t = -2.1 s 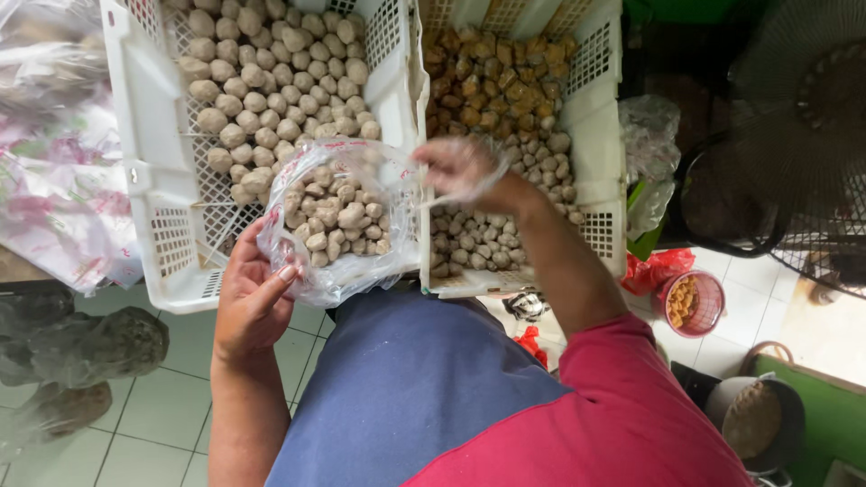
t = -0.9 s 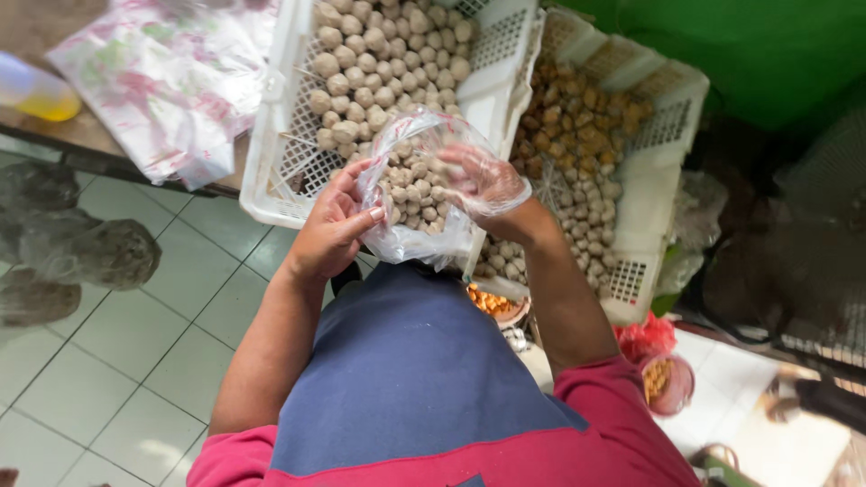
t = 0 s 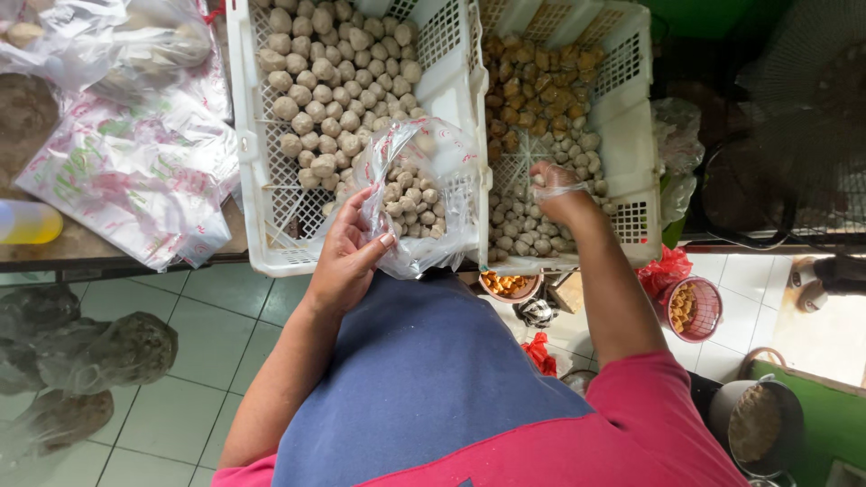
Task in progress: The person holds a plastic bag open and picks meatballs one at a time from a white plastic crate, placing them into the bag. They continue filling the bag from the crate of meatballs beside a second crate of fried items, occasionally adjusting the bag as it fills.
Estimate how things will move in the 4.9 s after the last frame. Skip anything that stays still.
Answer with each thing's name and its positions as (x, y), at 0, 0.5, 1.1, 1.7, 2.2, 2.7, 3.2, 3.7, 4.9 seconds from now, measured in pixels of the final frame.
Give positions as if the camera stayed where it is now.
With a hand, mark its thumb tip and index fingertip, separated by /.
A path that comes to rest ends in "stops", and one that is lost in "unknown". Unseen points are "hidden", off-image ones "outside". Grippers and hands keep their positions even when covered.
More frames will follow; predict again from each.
clear plastic bag of meatballs: (417, 198) (405, 202) (396, 204) (406, 200) stops
left hand: (388, 239)/(375, 189) (368, 247)/(352, 196) (351, 250)/(330, 201) (367, 243)/(346, 195) (368, 245)/(351, 195) (368, 247)/(350, 197) (367, 245)/(345, 196) (368, 247)/(347, 197) (374, 241)/(357, 192)
right hand: (525, 189)/(519, 174) (536, 198)/(521, 192) (497, 182)/(491, 173) (523, 194)/(506, 187) (490, 187)/(484, 173) (485, 196)/(483, 186) (490, 160)/(483, 148) (510, 206)/(494, 197) (526, 210)/(517, 209)

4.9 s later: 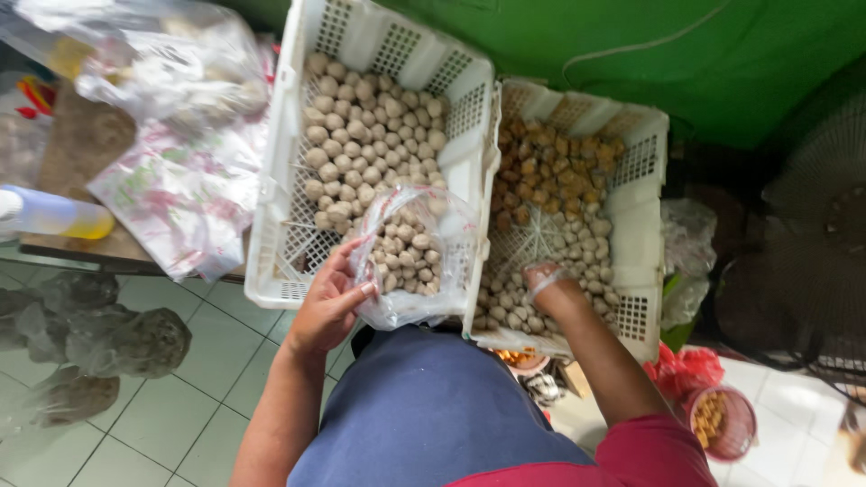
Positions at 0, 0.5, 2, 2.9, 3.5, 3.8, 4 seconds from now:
left hand: (372, 287)/(367, 239) (390, 272)/(384, 227) (386, 283)/(378, 231) (372, 282)/(360, 233) (390, 282)/(382, 232) (391, 282)/(383, 233) (385, 287)/(378, 236)
right hand: (537, 281)/(529, 278) (548, 274)/(535, 264) (536, 298)/(538, 288) (561, 281)/(556, 275) (596, 294)/(595, 285) (618, 276)/(616, 267) (565, 264)/(565, 247)

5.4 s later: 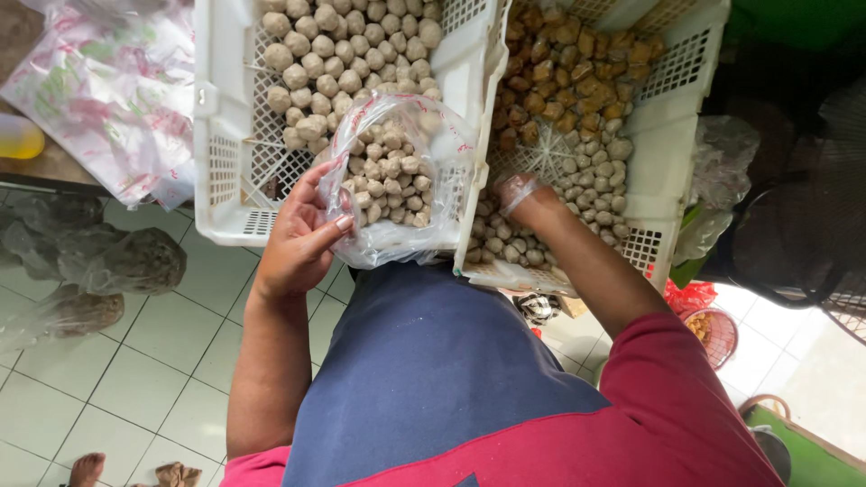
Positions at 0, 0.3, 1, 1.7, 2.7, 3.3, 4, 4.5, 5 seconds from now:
clear plastic bag of meatballs: (396, 179) (394, 178) (394, 179) (392, 180) (398, 179) (402, 177) (390, 183) (372, 184) (370, 185)
left hand: (348, 222)/(336, 164) (350, 223)/(341, 164) (341, 222)/(335, 164) (338, 223)/(329, 164) (351, 223)/(341, 163) (357, 225)/(349, 166) (337, 223)/(327, 166) (313, 227)/(300, 169) (309, 227)/(295, 170)
right hand: (510, 198)/(499, 189) (505, 198)/(501, 174) (499, 201)/(499, 194) (497, 172)/(491, 146) (504, 190)/(495, 173) (502, 204)/(495, 179) (477, 192)/(470, 176) (467, 205)/(461, 180) (566, 149)/(566, 148)

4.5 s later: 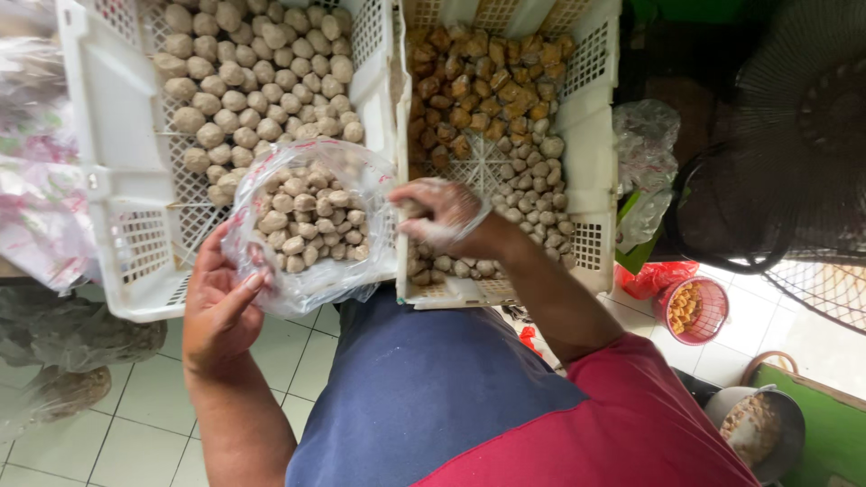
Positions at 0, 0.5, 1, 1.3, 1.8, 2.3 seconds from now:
left hand: (257, 278)/(236, 222) (253, 279)/(232, 224) (273, 271)/(258, 214) (276, 268)/(263, 211) (267, 274)/(250, 217) (262, 276)/(241, 217)
right hand: (411, 228)/(403, 204) (511, 152)/(513, 151) (407, 218)/(394, 197) (522, 126)/(525, 118) (469, 167)/(470, 153) (524, 162)/(521, 153)

